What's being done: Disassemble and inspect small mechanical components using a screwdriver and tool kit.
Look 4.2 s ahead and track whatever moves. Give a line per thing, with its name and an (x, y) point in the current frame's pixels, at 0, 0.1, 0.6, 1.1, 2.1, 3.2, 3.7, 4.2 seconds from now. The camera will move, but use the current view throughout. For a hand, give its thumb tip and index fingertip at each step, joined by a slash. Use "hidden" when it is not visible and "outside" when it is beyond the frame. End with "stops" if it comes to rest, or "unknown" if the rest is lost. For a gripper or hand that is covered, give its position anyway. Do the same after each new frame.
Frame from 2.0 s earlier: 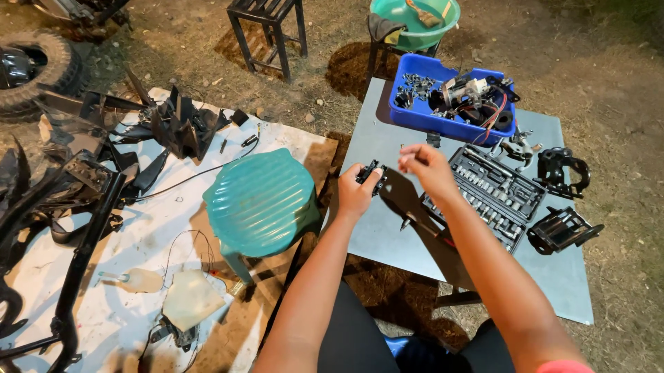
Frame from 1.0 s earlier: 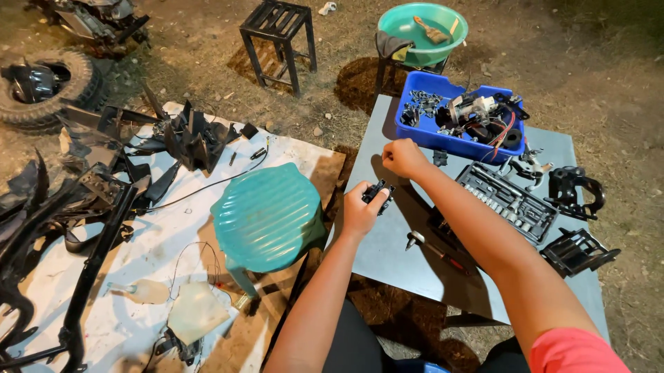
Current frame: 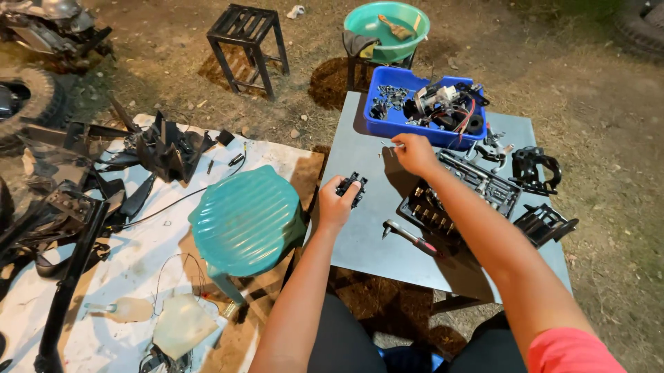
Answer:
red-handled ratchet wrench: (410, 237) (410, 237) (410, 237) (410, 237) (410, 237) (397, 221) (393, 196) (384, 189)
right hand: (396, 148)/(393, 140) (386, 146)/(384, 140) (377, 137)/(380, 139) (363, 142)/(366, 137) (358, 184)/(359, 177) (402, 227)/(402, 219) (390, 184)/(377, 174) (375, 193)/(373, 176)

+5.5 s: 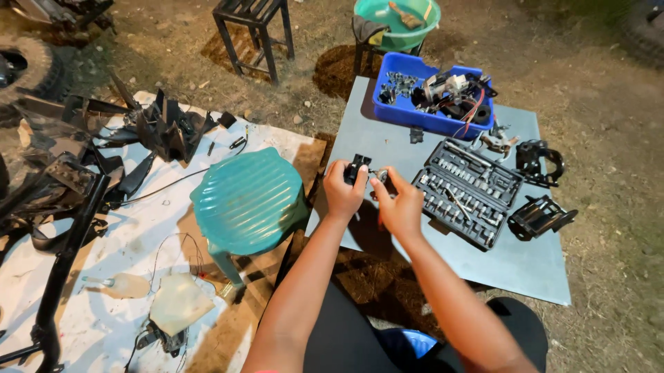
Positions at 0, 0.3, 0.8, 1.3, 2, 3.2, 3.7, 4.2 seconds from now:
small black switch housing: (357, 170) (350, 184) (370, 198) (400, 218) (407, 225) (396, 225) stops
red-handled ratchet wrench: (381, 197) (372, 215) (409, 216) (437, 247) (453, 240) (449, 245) (440, 236) (429, 229)
left hand: (364, 167)/(352, 169) (359, 181)/(347, 182) (379, 195)/(365, 201) (411, 217)/(395, 218) (419, 227)/(401, 226) (409, 229)/(406, 215) (411, 227)/(409, 217) (415, 229)/(411, 219)
right hand: (372, 180)/(378, 176) (375, 193)/(375, 190) (405, 219)/(402, 199) (426, 236)/(424, 222) (445, 251)/(442, 227) (425, 232)/(420, 214) (416, 233)/(423, 216) (432, 238)/(421, 223)

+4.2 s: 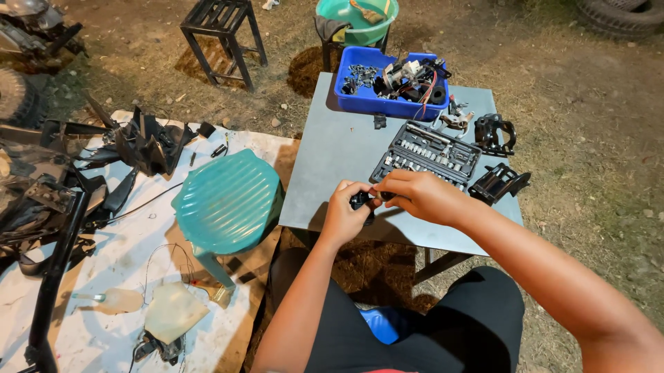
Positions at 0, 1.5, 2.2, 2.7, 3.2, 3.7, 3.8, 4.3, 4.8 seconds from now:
red-handled ratchet wrench: (386, 197) (397, 218) (390, 231) (398, 219) (400, 216) (404, 195) (413, 180) (394, 227) (419, 188)
left hand: (378, 201)/(373, 192) (379, 198)/(379, 189) (385, 200)/(385, 192) (389, 201)/(387, 192) (388, 201)/(386, 195) (383, 202)/(384, 192) (383, 203)/(384, 194) (380, 202)/(384, 168) (382, 202)/(377, 167)
right hand: (390, 205)/(378, 192) (385, 206)/(388, 187) (395, 200)/(386, 194) (396, 212)/(395, 189) (394, 212)/(397, 190) (408, 205)/(396, 187) (408, 206)/(394, 188) (397, 206)/(392, 194) (410, 208)/(395, 193)

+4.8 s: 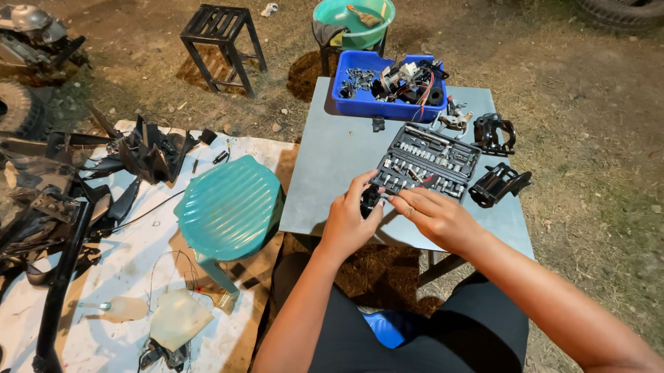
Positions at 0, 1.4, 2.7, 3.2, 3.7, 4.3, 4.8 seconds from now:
small black switch housing: (370, 199) (374, 197) (392, 203) (390, 201) (389, 203) (391, 206) (392, 209)
red-handled ratchet wrench: (417, 190) (405, 204) (434, 203) (415, 216) (399, 240) (419, 220) (426, 227)
left hand: (381, 205)/(375, 170) (385, 202)/(386, 173) (400, 209)/(409, 182) (397, 202)/(406, 176) (394, 205)/(404, 182) (404, 209)/(409, 180) (405, 216)/(410, 186)
right hand: (410, 210)/(394, 196) (401, 211)/(404, 193) (421, 217)/(421, 203) (415, 212)/(416, 195) (415, 208)/(408, 197) (411, 225)/(416, 211) (416, 231)/(427, 217)

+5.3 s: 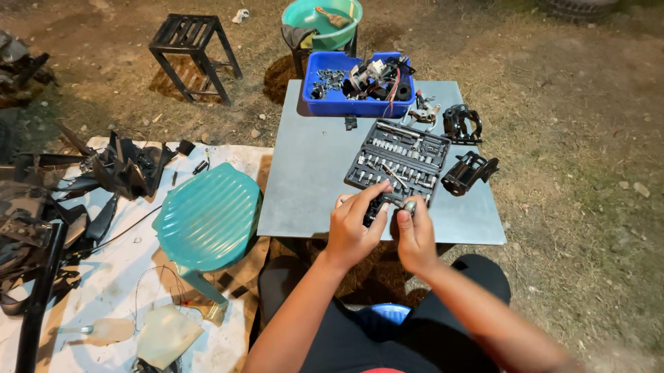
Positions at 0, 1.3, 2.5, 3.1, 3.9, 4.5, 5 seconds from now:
small black switch housing: (373, 209) (369, 206) (364, 209) (360, 202) (373, 189) (364, 168) (369, 138)
red-handled ratchet wrench: (409, 211) (399, 206) (396, 218) (391, 209) (401, 194) (394, 172) (394, 148)
left hand: (385, 208)/(385, 182) (378, 203)/(382, 181) (375, 215)/(381, 191) (372, 205)/(379, 183) (381, 193)/(388, 168) (373, 168)/(376, 143) (379, 135)/(382, 111)
right hand: (395, 217)/(396, 216) (388, 208)/(385, 212) (383, 227)/(394, 220) (382, 215)/(387, 201) (386, 201)/(398, 193) (384, 171)/(387, 177) (385, 149)/(394, 147)

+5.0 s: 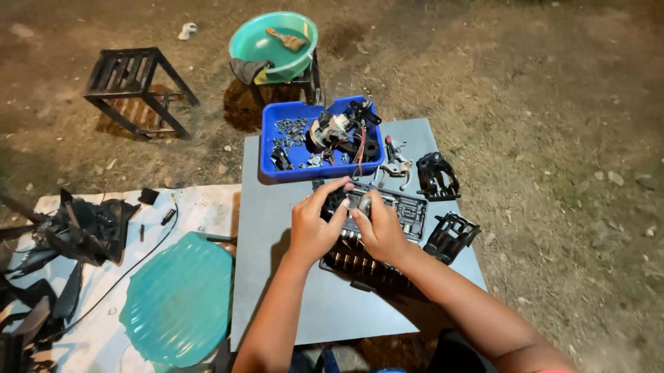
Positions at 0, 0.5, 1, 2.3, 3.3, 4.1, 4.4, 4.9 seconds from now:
small black switch housing: (336, 205) (327, 199) (327, 202) (339, 210) (333, 213) (322, 219) (315, 220) (320, 222)
red-handled ratchet wrench: (364, 207) (357, 196) (360, 203) (359, 207) (366, 209) (351, 217) (344, 215) (345, 218)
left hand: (346, 202)/(347, 180) (337, 195)/(335, 173) (339, 203)/(341, 180) (342, 207)/(344, 189) (343, 214)/(345, 195) (331, 216)/(330, 197) (324, 218)/(321, 200) (328, 218)/(326, 201)
right hand: (355, 209)/(364, 206) (348, 198)/(353, 200) (353, 207)/(361, 199) (353, 201)/(351, 206) (358, 211)/(365, 211) (340, 222)/(351, 222) (334, 217)/(342, 224) (340, 209)/(342, 221)

